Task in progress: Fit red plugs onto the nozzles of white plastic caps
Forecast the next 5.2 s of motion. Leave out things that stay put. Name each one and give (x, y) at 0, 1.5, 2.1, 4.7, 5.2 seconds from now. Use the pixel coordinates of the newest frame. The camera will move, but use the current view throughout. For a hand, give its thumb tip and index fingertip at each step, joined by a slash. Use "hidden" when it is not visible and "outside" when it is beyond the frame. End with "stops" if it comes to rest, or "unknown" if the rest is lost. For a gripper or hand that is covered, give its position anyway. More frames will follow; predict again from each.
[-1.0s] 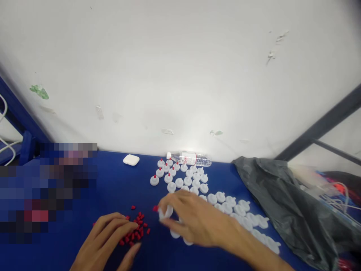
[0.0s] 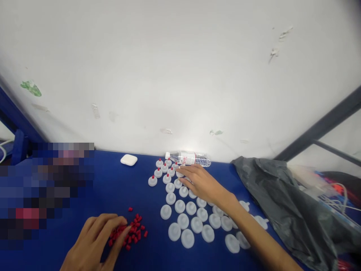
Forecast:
white plastic nozzle cap: (167, 179) (169, 185) hidden (161, 183) (161, 183)
white plastic nozzle cap: (171, 172) hidden hidden (138, 254) (159, 202)
right hand: (180, 179)/(174, 172) (164, 189)/(158, 188) (151, 194)/(149, 184) (128, 261)/(132, 259) unknown

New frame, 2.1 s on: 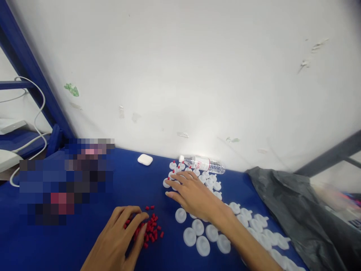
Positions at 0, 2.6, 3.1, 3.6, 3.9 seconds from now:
white plastic nozzle cap: hidden (159, 251) (176, 203) (185, 176) (185, 176)
right hand: (169, 194)/(165, 184) (149, 256)/(153, 255) unknown

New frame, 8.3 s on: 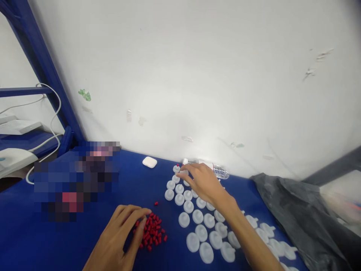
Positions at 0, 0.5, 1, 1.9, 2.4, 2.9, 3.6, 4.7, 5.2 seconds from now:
white plastic nozzle cap: (184, 173) (157, 231) (188, 173) (183, 173) (180, 172) (180, 172) (180, 172) (180, 172) hidden
white plastic nozzle cap: (176, 179) (176, 179) (176, 179) (178, 189) (153, 230) (184, 174) hidden (177, 180) (177, 180)
white plastic nozzle cap: (177, 169) (177, 169) (177, 169) (177, 169) (177, 169) (177, 169) hidden (151, 233) (185, 180)
left hand: (143, 221)/(151, 214) (146, 233)/(151, 244) unknown
right hand: (178, 174)/(179, 174) (150, 257)/(154, 231) (184, 176)/(179, 176) (171, 194)/(167, 191) (151, 243)/(147, 236) (184, 175)/(177, 176) (173, 170)/(171, 166) (146, 256)/(151, 234) (182, 183)/(177, 184)

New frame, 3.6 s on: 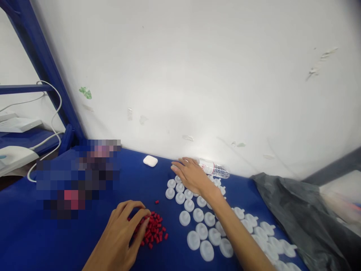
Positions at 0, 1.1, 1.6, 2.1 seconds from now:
white plastic nozzle cap: hidden (153, 230) (187, 179) hidden
left hand: (145, 218)/(151, 215) (145, 226)/(146, 241) unknown
right hand: (174, 169)/(172, 165) (148, 253)/(153, 232) (184, 182)/(178, 183) (170, 174)/(170, 178)

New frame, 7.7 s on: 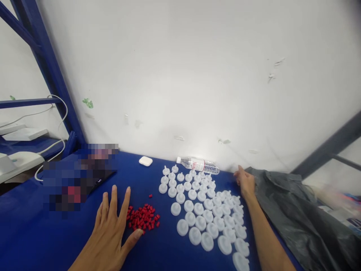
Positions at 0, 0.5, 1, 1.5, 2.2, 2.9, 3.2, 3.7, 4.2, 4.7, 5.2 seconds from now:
left hand: (135, 223)/(128, 193) (135, 222)/(128, 192) (135, 220)/(130, 192) (134, 218)/(131, 191) (134, 217)/(130, 190) (134, 216)/(130, 190) (135, 216)/(130, 189) (132, 212)/(129, 186) (131, 208)/(135, 199) (131, 208)/(136, 204) (130, 207)/(137, 199)
right hand: (234, 166)/(237, 165) (233, 165)/(235, 164) (231, 165)/(234, 164) (230, 166)/(230, 166) (230, 165)/(230, 165) (229, 165)/(231, 164) (230, 165)/(231, 164) (231, 166)/(232, 166) (240, 168)/(243, 168) stops

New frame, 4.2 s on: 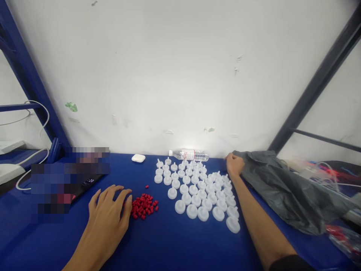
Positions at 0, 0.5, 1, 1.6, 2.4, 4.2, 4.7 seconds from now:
white plastic nozzle cap: (180, 207) (180, 207) (180, 207) (180, 207) (179, 207) (168, 225) (160, 213)
left hand: (128, 198)/(131, 193) (128, 198)/(133, 195) (127, 197)/(133, 192) (112, 194)/(118, 193) (115, 196)/(113, 204) (173, 238)/(174, 231) (166, 210)/(174, 205)
right hand: (226, 153)/(229, 153) (225, 152)/(229, 152) (223, 152)/(227, 152) (219, 153)/(223, 152) (171, 206)/(167, 198) (168, 236)/(170, 240) (163, 235)/(158, 219)

